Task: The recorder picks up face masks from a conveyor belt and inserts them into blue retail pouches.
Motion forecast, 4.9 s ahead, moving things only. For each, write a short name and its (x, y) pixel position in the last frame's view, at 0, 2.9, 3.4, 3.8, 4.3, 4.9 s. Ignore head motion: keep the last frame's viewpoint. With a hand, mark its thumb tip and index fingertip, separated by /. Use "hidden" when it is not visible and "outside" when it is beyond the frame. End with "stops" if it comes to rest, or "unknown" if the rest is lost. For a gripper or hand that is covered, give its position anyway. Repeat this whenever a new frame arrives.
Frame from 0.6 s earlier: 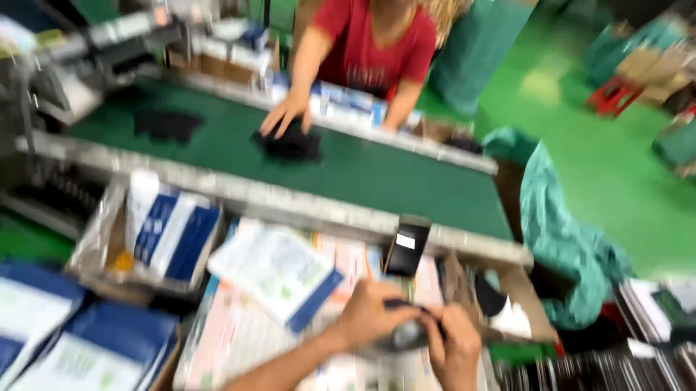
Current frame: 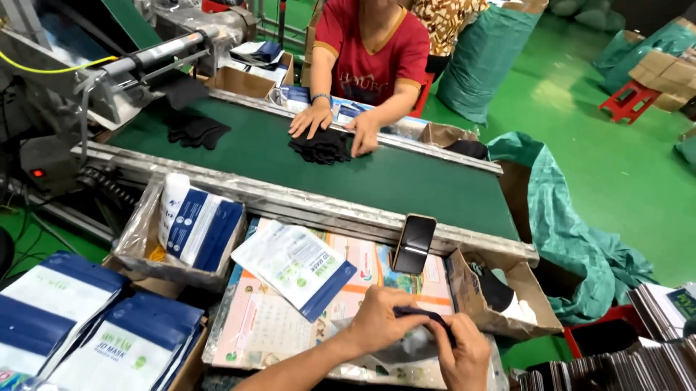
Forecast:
stack of black face masks: (198, 130) (198, 130) (198, 130) (198, 130) (259, 143) (394, 225)
right hand: (434, 321)/(438, 321) (410, 335)/(401, 335) (409, 337)/(401, 336) (414, 344)/(407, 344) (419, 348)/(409, 354) (418, 282)/(434, 248)

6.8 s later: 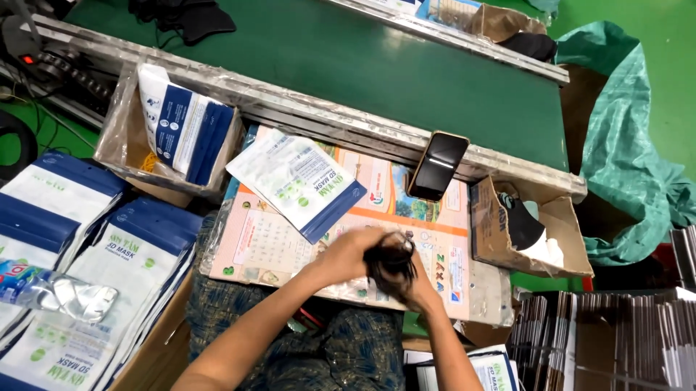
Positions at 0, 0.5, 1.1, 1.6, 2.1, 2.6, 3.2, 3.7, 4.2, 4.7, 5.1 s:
stack of black face masks: (390, 261) (400, 249) (383, 268) (403, 265) hidden hidden hidden hidden hidden hidden hidden
blue and white mask pouch: (300, 185) (293, 182) (328, 207) (368, 255) (387, 232) (365, 228) (524, 115) stops
bundle of folded blue and white pouches: (183, 126) (183, 126) (183, 126) (183, 126) (183, 126) (183, 126) (183, 126) (183, 126) (183, 126) (183, 126) (192, 143)
blue and white mask pouch: hidden hidden hidden (328, 203) (328, 203) (335, 210) (342, 216) (298, 190) stops
left hand: (374, 266)/(393, 251) (335, 207)/(335, 208) (375, 233)/(377, 197) (384, 271)/(387, 241) (390, 240)/(389, 232) (354, 205)/(351, 191) (336, 256)/(334, 219) (268, 221)/(272, 197) (275, 221)/(271, 193) (261, 203)/(257, 186) (154, 118)/(158, 83)
right hand: (375, 266)/(383, 237) (386, 249)/(396, 227) (393, 246)/(389, 229) (393, 257)/(392, 239) (404, 232)/(401, 224) (407, 224)/(408, 220) (408, 210)/(400, 204) (344, 222)/(347, 210) (347, 211)/(350, 197) (365, 212)/(362, 207) (358, 211)/(356, 208)

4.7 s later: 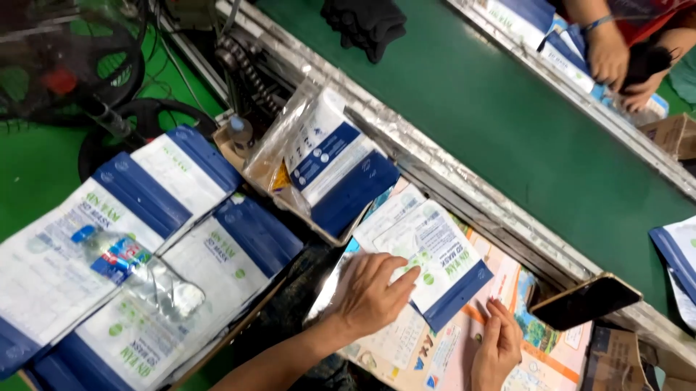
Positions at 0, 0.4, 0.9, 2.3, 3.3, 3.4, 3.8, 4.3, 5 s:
bundle of folded blue and white pouches: (337, 165) (344, 174) (316, 171) (324, 176) stops
stack of black face masks: (364, 24) (364, 24) (364, 24) (364, 24) outside (569, 360) (491, 319) (462, 347) (435, 280)
blue and white mask pouch: (437, 264) (437, 264) (437, 264) (437, 264) (437, 264) (437, 264) (437, 264) (437, 264) (440, 247)
left hand: (408, 278)/(411, 259) (341, 155)/(364, 124) (312, 188)/(302, 168) (474, 136)/(500, 52) (486, 337)/(481, 304) (495, 373)/(497, 319) (508, 375)/(509, 357) (487, 390)/(501, 355) (466, 286)/(468, 269)
right hand: (496, 316)/(490, 305) (491, 313)/(485, 304) (492, 314)/(481, 306) (485, 314)/(474, 307) outside/(603, 373) outside/(626, 379) outside outside/(524, 350) (501, 365)/(497, 360)

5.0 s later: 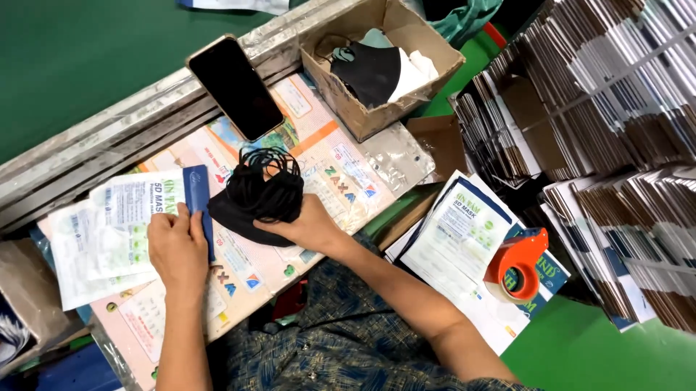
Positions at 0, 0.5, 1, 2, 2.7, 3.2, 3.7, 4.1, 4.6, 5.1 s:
stack of black face masks: (259, 198) (235, 208) (217, 231) (288, 179) hidden hidden hidden hidden hidden hidden
blue and white mask pouch: (152, 220) (142, 231) (119, 250) (253, 224) (224, 233) (220, 243) (221, 260) (210, 205) outside outside
blue and white mask pouch: hidden hidden (224, 192) (224, 192) (224, 192) (224, 192) (224, 192) (236, 197) (249, 204) (143, 243)
left hand: (197, 213)/(182, 204) (196, 225)/(189, 225) (205, 223)/(157, 194) (268, 214)/(237, 181) (246, 207)/(236, 184) (258, 199)/(252, 190) (253, 208)/(248, 201) (144, 204)/(69, 169) (306, 248)/(280, 203) (215, 275)/(180, 256)
right hand: (259, 225)/(268, 219) (242, 233)/(242, 206) (242, 225)/(212, 209) (296, 204)/(295, 193) (281, 202)/(270, 195) (277, 185)/(272, 181) (275, 196)/(271, 190) (297, 135)/(298, 135) (297, 132)/(289, 138) (286, 174)/(279, 175)

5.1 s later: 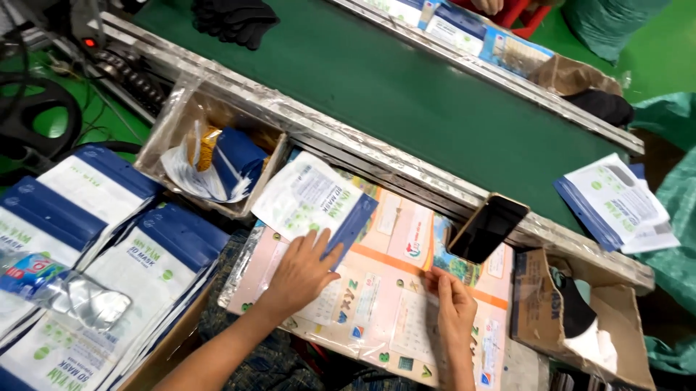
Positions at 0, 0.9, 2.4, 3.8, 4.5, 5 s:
stack of black face masks: (234, 18) (234, 18) (310, 56) (444, 314) (438, 351) (442, 290)
left hand: (341, 279)/(341, 245) (364, 198)/(366, 172) (325, 75)/(326, 52) (423, 330)/(424, 270) (400, 327)/(440, 327) (364, 230)/(361, 225)
right hand: (444, 277)/(435, 269) (393, 262)/(391, 264) (413, 263)/(404, 269) (426, 317)/(468, 277) (425, 305)/(439, 267) (419, 293)/(437, 277)

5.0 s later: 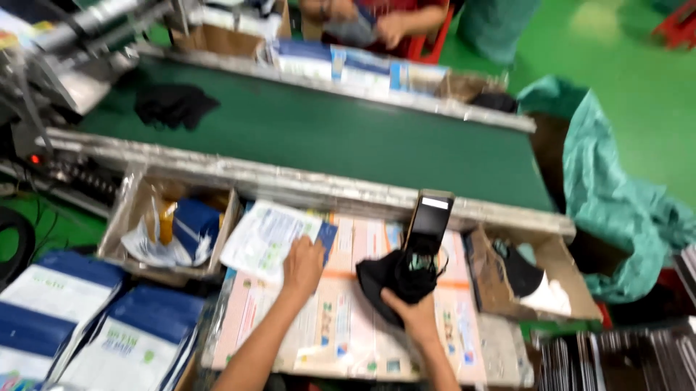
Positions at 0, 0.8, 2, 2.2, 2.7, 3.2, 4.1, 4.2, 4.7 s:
blue and white mask pouch: (283, 244) (346, 273) (380, 259) (481, 192) (508, 171) stops
stack of black face masks: (174, 105) (174, 105) (174, 105) (174, 105) (242, 80) (374, 229) (406, 274) (412, 281) (422, 314)
left hand: (323, 252)/(319, 248) (387, 284)/(389, 256) (374, 211)/(375, 206) (298, 150)/(297, 135) (264, 108)/(252, 88) (358, 231)/(367, 219) (392, 298)/(391, 283) (392, 307)/(393, 286) (415, 347)/(413, 286)
right hand: (385, 295)/(398, 276) (391, 295)/(393, 279) (438, 259)/(442, 253) (519, 223)/(516, 220) (476, 228)/(489, 213) (422, 242)/(436, 203) (426, 302)/(455, 275) (436, 313)/(486, 276) (408, 333)/(423, 293)

